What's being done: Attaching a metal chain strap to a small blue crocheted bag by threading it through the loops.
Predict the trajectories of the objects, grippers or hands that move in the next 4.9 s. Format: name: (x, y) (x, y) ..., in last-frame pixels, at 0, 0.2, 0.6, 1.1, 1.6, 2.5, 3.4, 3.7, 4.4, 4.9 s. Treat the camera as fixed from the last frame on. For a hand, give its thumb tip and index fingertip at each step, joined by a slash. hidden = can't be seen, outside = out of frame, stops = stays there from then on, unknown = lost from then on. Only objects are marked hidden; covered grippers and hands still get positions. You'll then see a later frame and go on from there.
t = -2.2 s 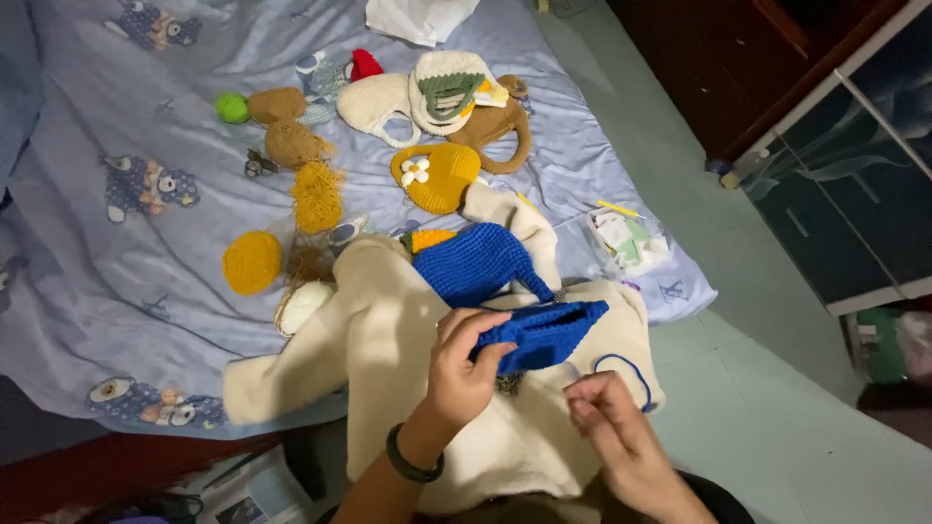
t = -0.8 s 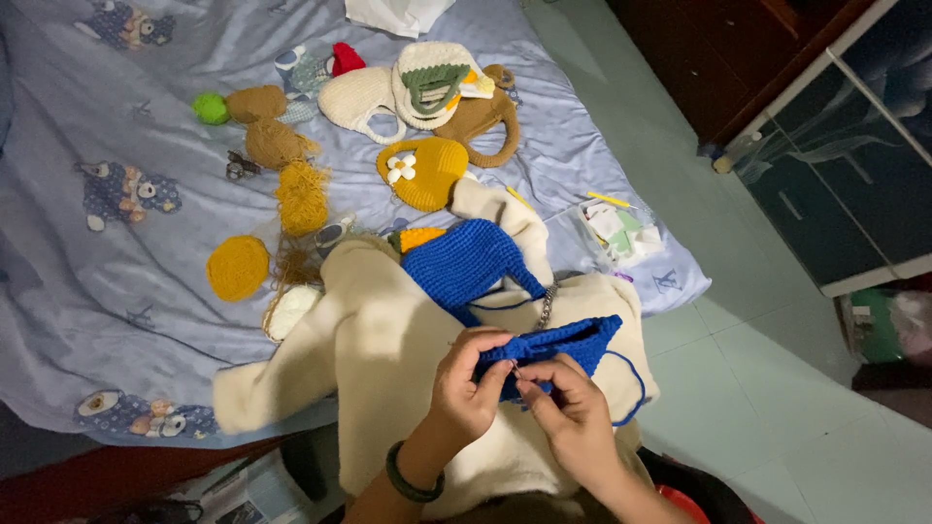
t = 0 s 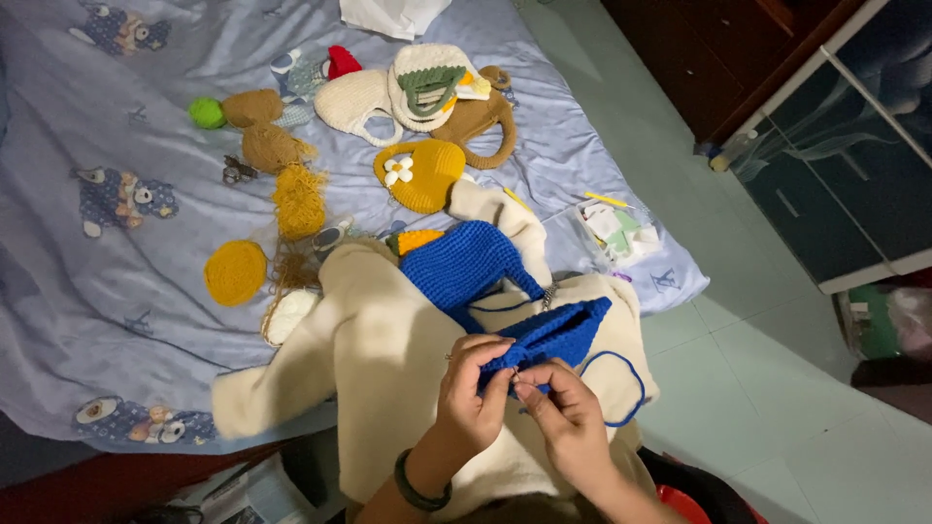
small blue crocheted bag: (550, 339) (561, 343) (540, 326) (540, 330) (528, 330) (517, 324) (487, 318) (496, 325) (503, 325) (508, 327)
needle threaded with blue yarn: (517, 377) (514, 377) (510, 382) (510, 379) (512, 377) (510, 377) (505, 386) (501, 383) stops
left hand: (503, 367)/(506, 346) (501, 370)/(505, 348) (491, 372)/(497, 355) (493, 376)/(499, 356) (480, 363)/(479, 346) (489, 376)/(479, 379) (482, 383)/(483, 404) (478, 378)/(480, 400) (482, 384)/(470, 400) (481, 381)/(470, 399)
right hand: (523, 385)/(516, 383) (519, 384)/(515, 385) (523, 394)/(512, 385) (519, 387)/(515, 384) (523, 393)/(515, 377) (525, 392)/(516, 373) (517, 390)/(507, 389) (510, 384)/(502, 387) (503, 392)/(498, 388) (509, 397)/(499, 386)

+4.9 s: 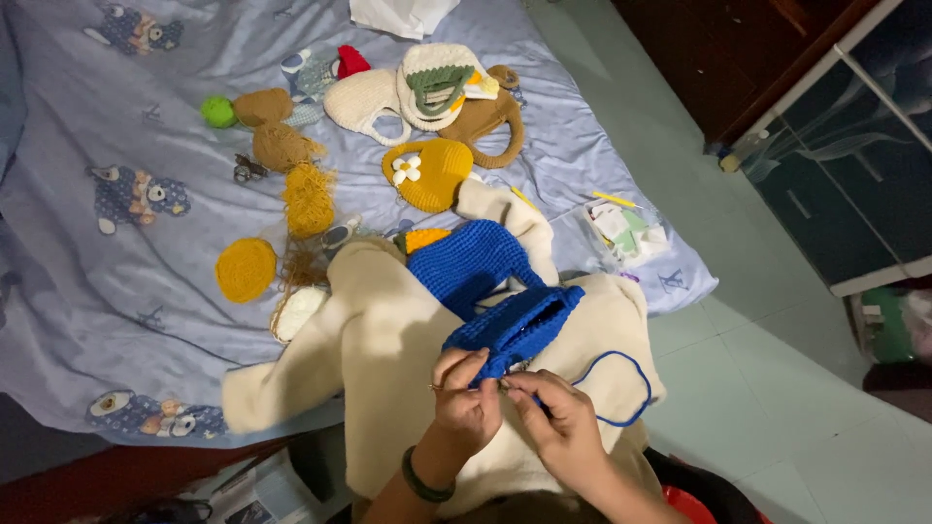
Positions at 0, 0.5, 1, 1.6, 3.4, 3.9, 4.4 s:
small blue crocheted bag: (514, 326) (521, 325) (562, 354) (542, 343) (459, 344) (377, 282) (404, 281)
needle threaded with blue yarn: (502, 383) (510, 386) (520, 384) (522, 386) (692, 321) hidden hidden
left hand: (487, 379)/(476, 396) (499, 389)/(486, 397) (501, 374)/(510, 352) (503, 379)/(511, 352) (437, 320)/(475, 308) (345, 258)/(378, 249) (365, 264)/(404, 249)
right hand: (515, 395)/(505, 384) (514, 395)/(514, 390) (528, 386)/(522, 390) (529, 386)/(524, 389) (760, 342)/(763, 308) unknown

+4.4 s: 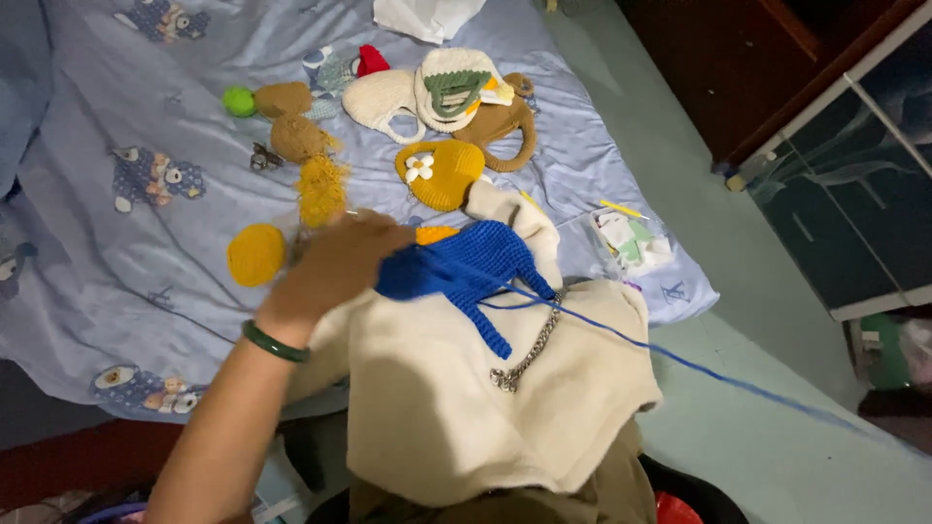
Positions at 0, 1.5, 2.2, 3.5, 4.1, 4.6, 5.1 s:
small blue crocheted bag: (411, 274) (522, 420) (526, 399) (503, 373) (510, 380) (528, 375) (501, 462)
needle threaded with blue yarn: hidden (599, 315) (583, 313) (583, 313) (583, 313) (583, 313) (523, 378)
left hand: (374, 255)/(413, 242) (513, 376)/(525, 363) (510, 362)/(518, 349) (471, 344)/(467, 342) (483, 355)/(470, 344) (491, 362)/(490, 338) (508, 415)/(518, 385)

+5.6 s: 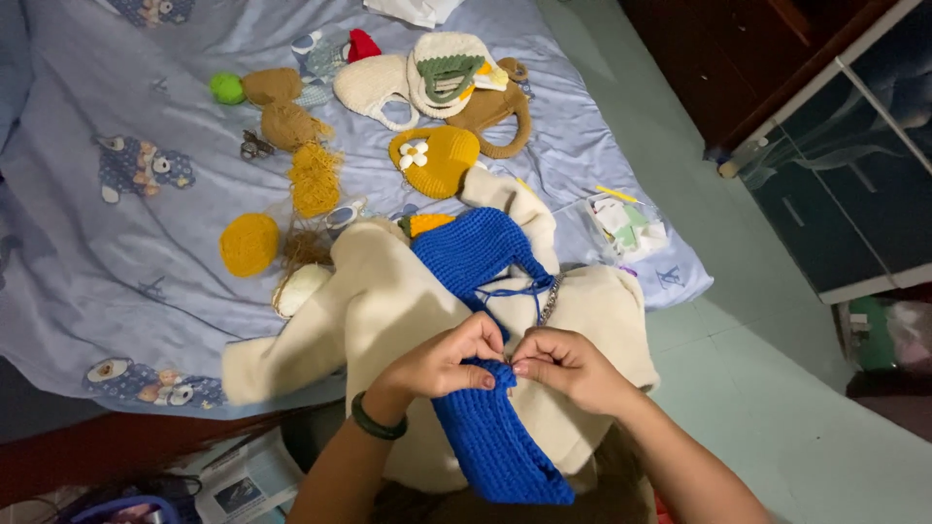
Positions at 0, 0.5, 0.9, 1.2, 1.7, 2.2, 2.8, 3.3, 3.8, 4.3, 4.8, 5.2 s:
small blue crocheted bag: (495, 437) (491, 435) (488, 426) (495, 401) (487, 364) (500, 350) (513, 353) (524, 363) (524, 404) (521, 388) (514, 328) (501, 308)
needle threaded with blue yarn: (510, 361) (509, 365) (522, 361) (551, 347) (694, 349) (666, 316) (642, 314) (646, 332) (638, 298) (635, 294) (635, 367) (515, 428)
left hand: (497, 387)/(501, 353) (496, 388)/(501, 353) (500, 397)/(512, 356) (488, 386)/(504, 357) (480, 344)/(490, 327) (476, 339)/(488, 326) (472, 310)/(486, 284) (481, 328)/(483, 295) (496, 381)/(501, 369) (484, 352)/(486, 300) (480, 313)/(492, 290) (445, 295)/(447, 275)
right hand: (512, 369)/(506, 371) (512, 378)/(512, 380) (527, 377)/(531, 374) (566, 359)/(565, 350) (733, 349)/(742, 358) (683, 319)/(694, 319) (641, 327)/(648, 316) (644, 343)/(652, 329) (650, 297)/(649, 301) (643, 302)/(641, 294) (642, 384)/(641, 369) (533, 448)/(528, 452)

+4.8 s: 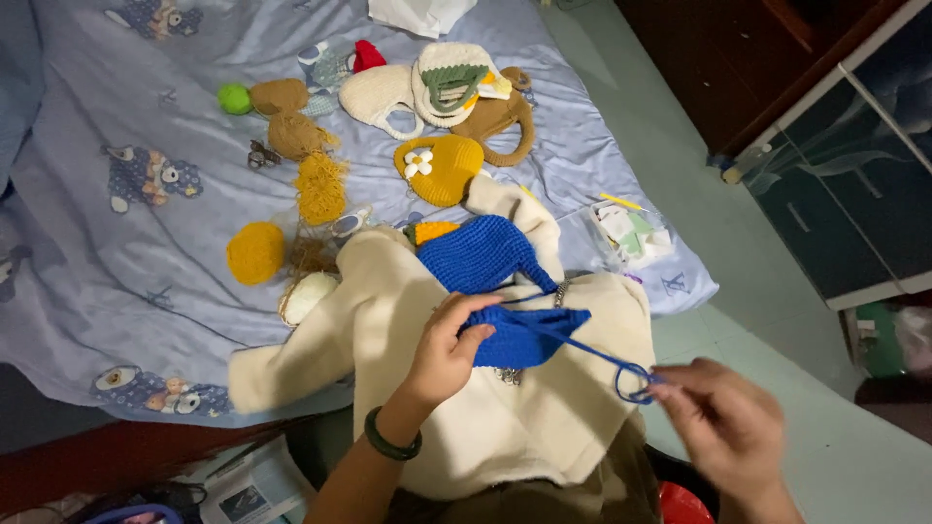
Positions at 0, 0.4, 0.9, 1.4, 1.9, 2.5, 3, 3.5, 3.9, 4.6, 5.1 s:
small blue crocheted bag: (521, 336) (507, 316) (539, 344) (551, 357) (530, 339) (502, 329) (488, 367) (499, 368) (501, 374) (509, 414) (509, 411)
needle threaded with blue yarn: (645, 377) (525, 438) (502, 453) (548, 405) (582, 371) (519, 363) (519, 358) (526, 393) (529, 402) (517, 410) (517, 419)
left hand: (487, 322)/(499, 298) (452, 303)/(453, 283) (475, 332)/(481, 312) (485, 343)/(482, 318) (483, 336)/(482, 313) (506, 364)/(504, 335) (502, 391)/(495, 355) (512, 415)/(491, 390) (507, 425)/(493, 397) (480, 433)/(476, 420) (489, 448)/(482, 427)
right hand: (651, 393)/(650, 378) (542, 457)/(536, 461) (508, 467)/(508, 470) (554, 420)/(551, 408) (585, 379)/(583, 359) (528, 369)/(523, 363) (519, 377)/(515, 353) (503, 421)/(524, 387) (512, 422)/(532, 396) (531, 437)/(516, 426) (533, 447)/(516, 434)

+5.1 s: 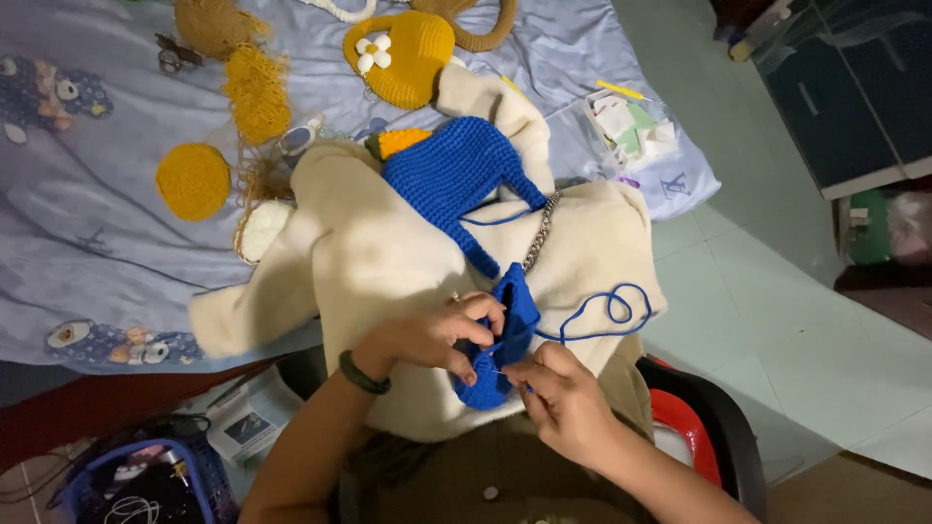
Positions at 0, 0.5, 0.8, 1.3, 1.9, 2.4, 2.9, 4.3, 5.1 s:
small blue crocheted bag: (497, 344) (486, 279) (465, 276) (464, 273) (476, 278) (498, 295) (498, 325) (510, 351) (513, 355)
needle threaded with blue yarn: (504, 370) (518, 357) (520, 350) (519, 358) (616, 304) stops
left hand: (476, 384)/(469, 360) (497, 355)/(485, 347) (499, 350)/(486, 342) (489, 347)/(484, 335) (499, 364)/(491, 335) (486, 352)/(488, 329) (478, 336)/(482, 295) (504, 332)/(501, 331) (497, 332)/(501, 324)
right hand: (523, 380)/(505, 370) (536, 363)/(519, 357) (537, 357)/(522, 346) (515, 371)/(511, 350) (503, 359)/(504, 302) (489, 349)/(503, 320) (507, 306)/(495, 315) (508, 337)/(502, 332) (511, 342)/(505, 329)

